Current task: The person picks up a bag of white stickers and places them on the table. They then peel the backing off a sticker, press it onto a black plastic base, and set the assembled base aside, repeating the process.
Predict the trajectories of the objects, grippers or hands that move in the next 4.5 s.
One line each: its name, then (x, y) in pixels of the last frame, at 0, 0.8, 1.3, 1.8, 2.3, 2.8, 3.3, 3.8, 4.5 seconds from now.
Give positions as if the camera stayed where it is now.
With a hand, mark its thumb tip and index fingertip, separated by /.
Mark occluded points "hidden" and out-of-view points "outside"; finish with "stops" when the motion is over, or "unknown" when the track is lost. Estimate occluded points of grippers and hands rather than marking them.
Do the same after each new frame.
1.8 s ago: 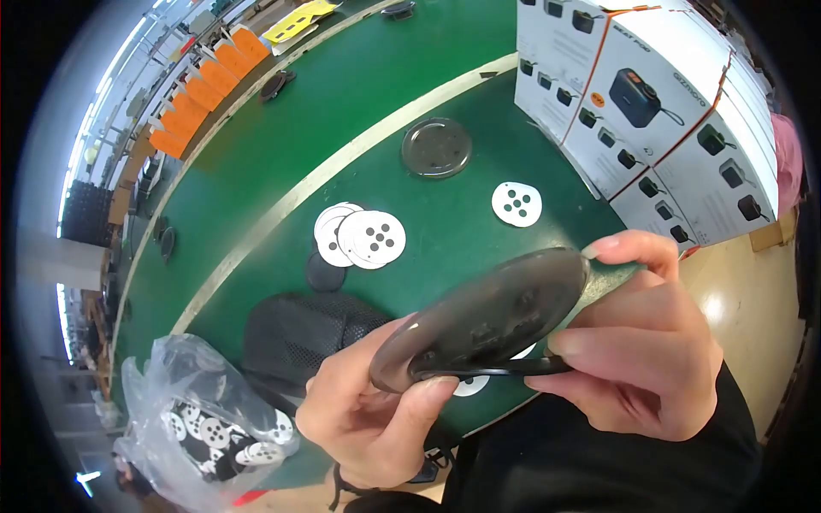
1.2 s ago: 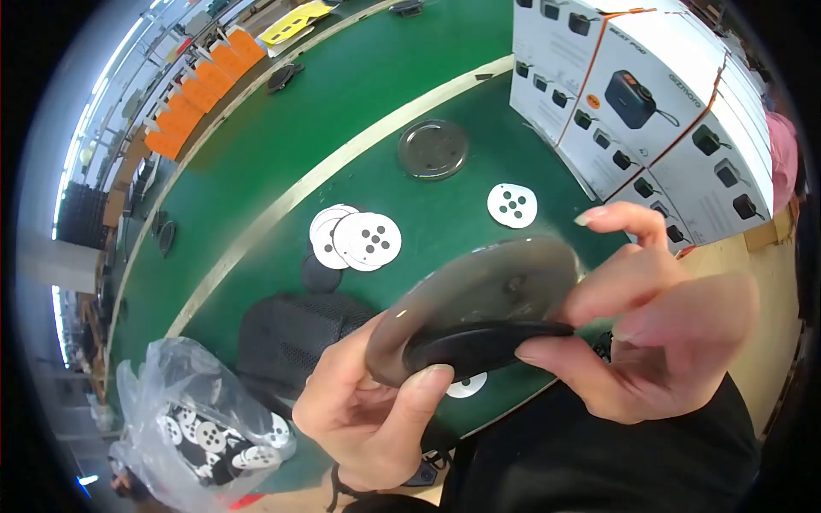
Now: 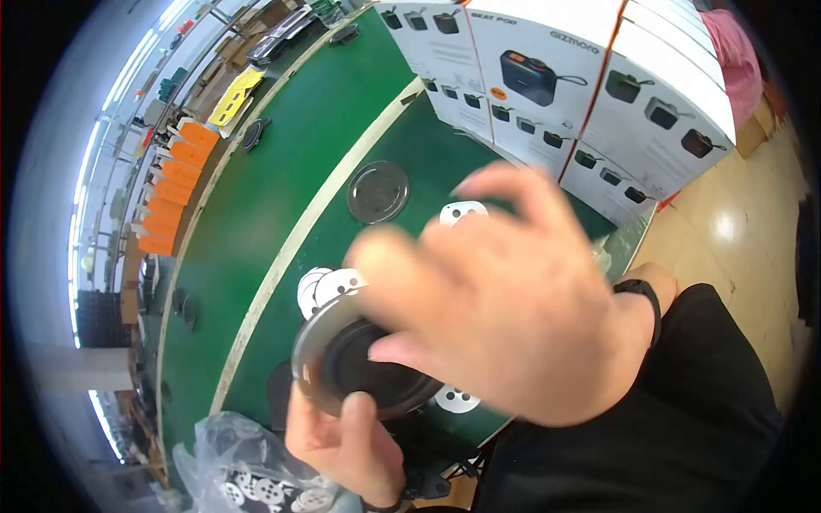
smoky translucent round plastic base: (366, 353) (242, 237) stops
round black adhesive pad: (372, 363) (242, 236) stops
round black adhesive pad: (341, 286) (341, 286) (341, 286) (309, 316) (239, 446) (261, 387) (293, 394) (308, 397) (315, 399)
white sticker backing with holes: (341, 286) (341, 286) (341, 286) (309, 316) (239, 446) (261, 387) (294, 386) (311, 387) (316, 391)
left hand: (352, 395)/(305, 346) (250, 423)/(196, 386) (273, 409)/(222, 369) (301, 387)/(216, 349) (259, 474)/(224, 381) (251, 429)/(226, 390) (289, 466)/(264, 421) (286, 465)/(282, 427) (299, 476)/(267, 421)
right hand: (385, 326)/(392, 259) (310, 223)/(322, 209) (359, 284)/(344, 246) (325, 307)/(316, 286) (259, 443)/(289, 443) (298, 444)/(316, 436) (301, 451)/(307, 446) (304, 460)/(303, 451) (333, 462)/(332, 461)

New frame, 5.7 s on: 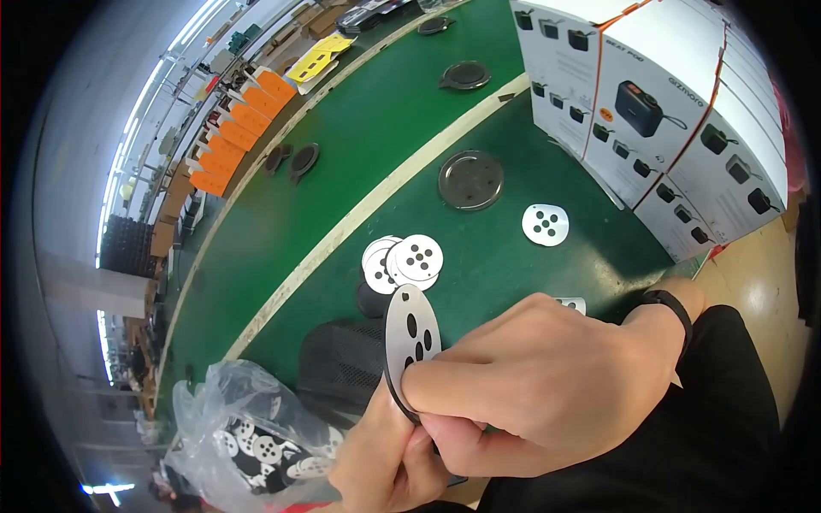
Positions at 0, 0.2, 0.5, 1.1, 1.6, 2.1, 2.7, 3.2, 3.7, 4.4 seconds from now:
smoky translucent round plastic base: (471, 180) (471, 180) (471, 180) (471, 180) (471, 180) (471, 180) (471, 180) (471, 180) (480, 175) (540, 265)
round black adhesive pad: (412, 344) (420, 337) (408, 353) (420, 333) (422, 332) (436, 343) (458, 290) (551, 315) (604, 230) (608, 376)
white sticker backing with holes: (414, 340) (423, 332) (415, 343) (428, 325) (431, 323) (473, 324) (529, 319) stops
left hand: (392, 416)/(395, 364) (387, 429)/(395, 380) (396, 432)/(373, 382) (409, 413)/(370, 354) (410, 392)/(392, 340) (398, 361)/(399, 330) (424, 307)/(423, 292) (528, 299)/(563, 288) (475, 193)/(442, 134) (486, 321)/(468, 264)
right hand: (444, 409)/(449, 410) (444, 395)/(442, 396) (430, 421)/(434, 417) (435, 394)/(436, 393) (436, 388)/(434, 384) (523, 354)/(525, 379) (554, 338)/(562, 328) (560, 288)/(554, 287) (634, 238)/(631, 223) (631, 339)/(637, 334)

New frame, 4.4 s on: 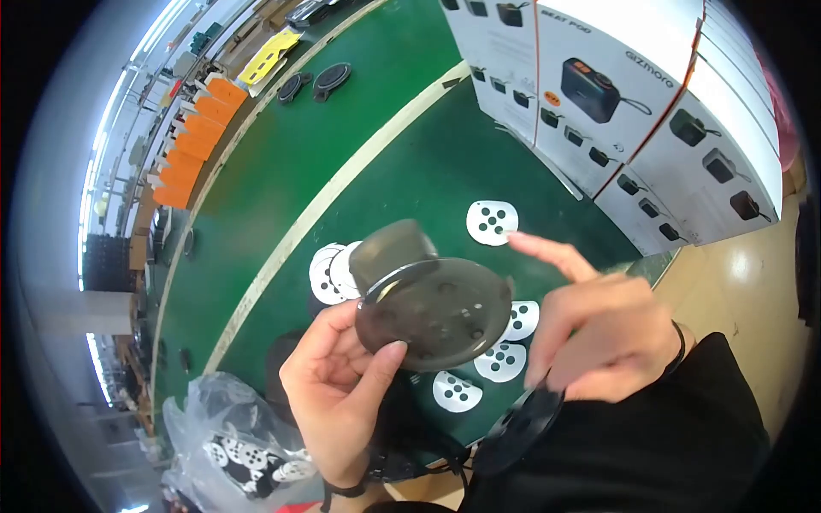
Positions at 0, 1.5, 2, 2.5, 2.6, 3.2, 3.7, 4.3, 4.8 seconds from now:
smoky translucent round plastic base: (432, 312) (424, 453) (422, 467) (430, 466) (430, 467) (432, 473) (421, 450) (429, 472) (446, 455)
round black adhesive pad: (518, 430) outside outside (516, 510) outside outside hidden hidden hidden
left hand: (399, 354)/(375, 296) (384, 471)/(387, 391) (315, 473)/(391, 426) (367, 509)/(363, 446) outside/(341, 455) (344, 511)/(345, 448) (348, 442)/(425, 400) (311, 465)/(398, 416) (356, 453)/(401, 405)
right hand: (550, 393)/(563, 381) (462, 464)/outside (464, 459)/(446, 509) (479, 488)/(475, 490) (489, 502)/(496, 483) (498, 509)/(501, 495) (445, 476)/(434, 487) (455, 497)/(471, 478) (431, 473)/(435, 492)

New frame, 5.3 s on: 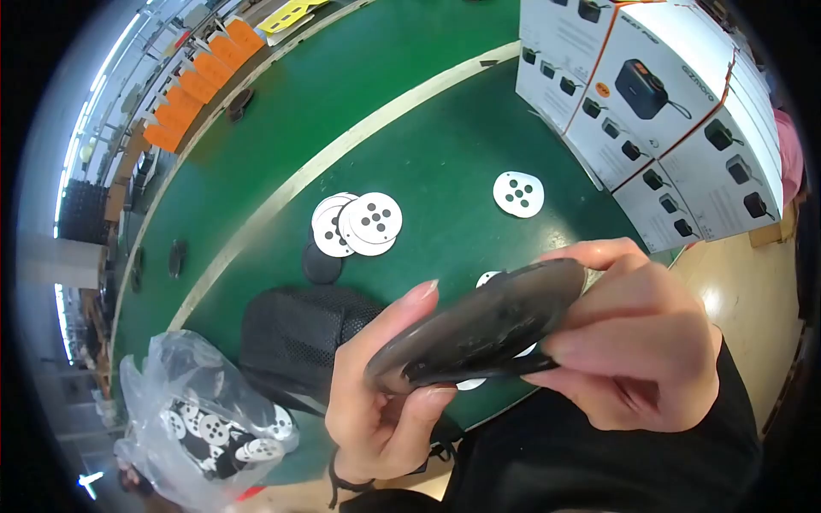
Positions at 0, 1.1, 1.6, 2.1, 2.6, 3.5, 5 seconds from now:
smoky translucent round plastic base: (476, 323) (466, 308) (460, 310) (442, 302) (348, 104) (267, 56) (267, 56)
round black adhesive pad: (485, 368) (479, 341) (505, 322) (453, 304) (348, 99) (267, 55) (267, 55)
round black adhesive pad: (376, 218) (376, 218) (376, 218) (376, 218) (376, 218) (307, 304) (311, 351)
white sticker backing with holes: (376, 218) (376, 218) (376, 218) (376, 218) (376, 218) (307, 304) (320, 336)
left hand: (444, 391)/(380, 305) (427, 382)/(373, 290) (428, 385)/(368, 295) (414, 349)/(364, 264) (239, 387)/(168, 314) (277, 386)/(232, 313) (329, 458)/(308, 379)
right hand: (517, 361)/(541, 365) (508, 326)/(582, 325) (508, 320)/(563, 336) (489, 269)/(545, 223) (365, 96)/(375, 111) (302, 301)/(337, 251) (318, 473)/(309, 446)

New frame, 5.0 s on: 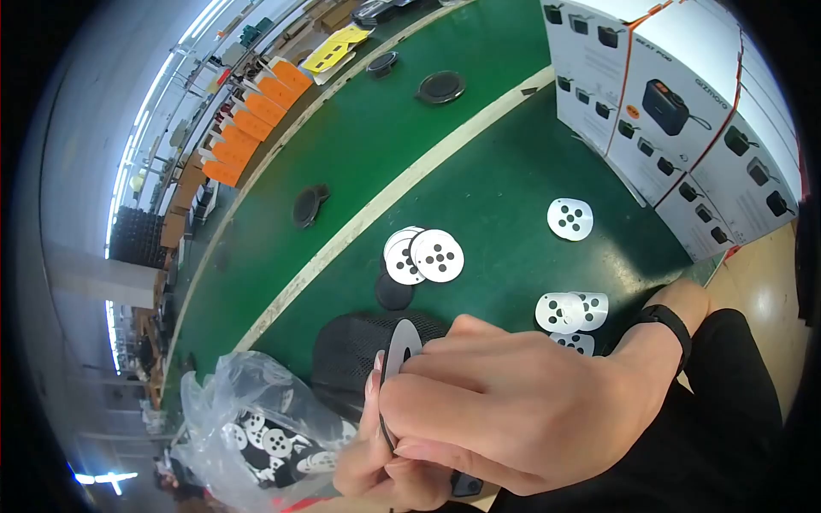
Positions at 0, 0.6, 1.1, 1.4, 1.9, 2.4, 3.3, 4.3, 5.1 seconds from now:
round black adhesive pad: (394, 366) (397, 367) (400, 369) (401, 371) (407, 376) (406, 373) (416, 383) (410, 383) (416, 353)
white sticker backing with holes: (402, 353) (403, 355) (406, 355) (406, 355) (408, 358) (408, 355) (416, 363) (409, 362) (420, 337)
left hand: (408, 451)/(392, 388) (417, 458)/(396, 399) (421, 455)/(404, 407) (427, 452)/(410, 412) (428, 444)/(409, 419) (432, 437)/(410, 428) (437, 431)/(415, 438) (444, 430)/(422, 442) (405, 431)/(388, 370)
right hand: (409, 451)/(407, 427) (431, 444)/(423, 439) (436, 449)/(443, 457) (437, 434)/(444, 434) (442, 448)/(440, 444) (441, 435)/(455, 437) (443, 448)/(468, 456) (448, 452)/(469, 455) (441, 419)/(459, 428)

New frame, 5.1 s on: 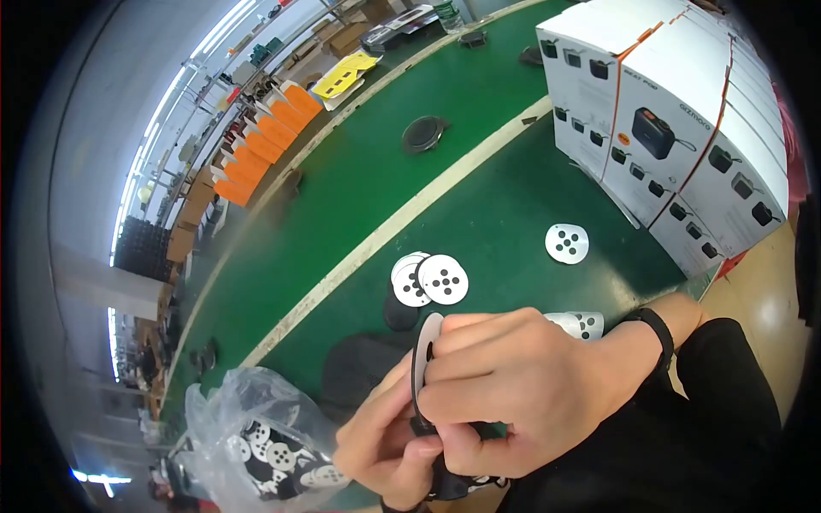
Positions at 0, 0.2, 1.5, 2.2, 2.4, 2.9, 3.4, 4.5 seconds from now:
round black adhesive pad: (422, 366) (421, 364) (551, 347) (588, 380) (577, 420) (633, 282) (574, 175) (553, 189)
white sticker backing with holes: (426, 353) (423, 352) hidden (537, 293) stops
left hand: (413, 430)/(399, 376) (408, 416)/(413, 378) (508, 352)/(537, 356) (545, 373)/(561, 379) (541, 395)/(558, 390) (392, 373)/(402, 333) outside (540, 316)/(542, 267)
right hand: (445, 416)/(461, 422) (445, 410)/(455, 415) (545, 335)/(514, 319) (562, 358)/(556, 347) (564, 387)/(558, 379) (636, 235)/(633, 217) (578, 191)/(572, 182) (583, 197)/(582, 197)

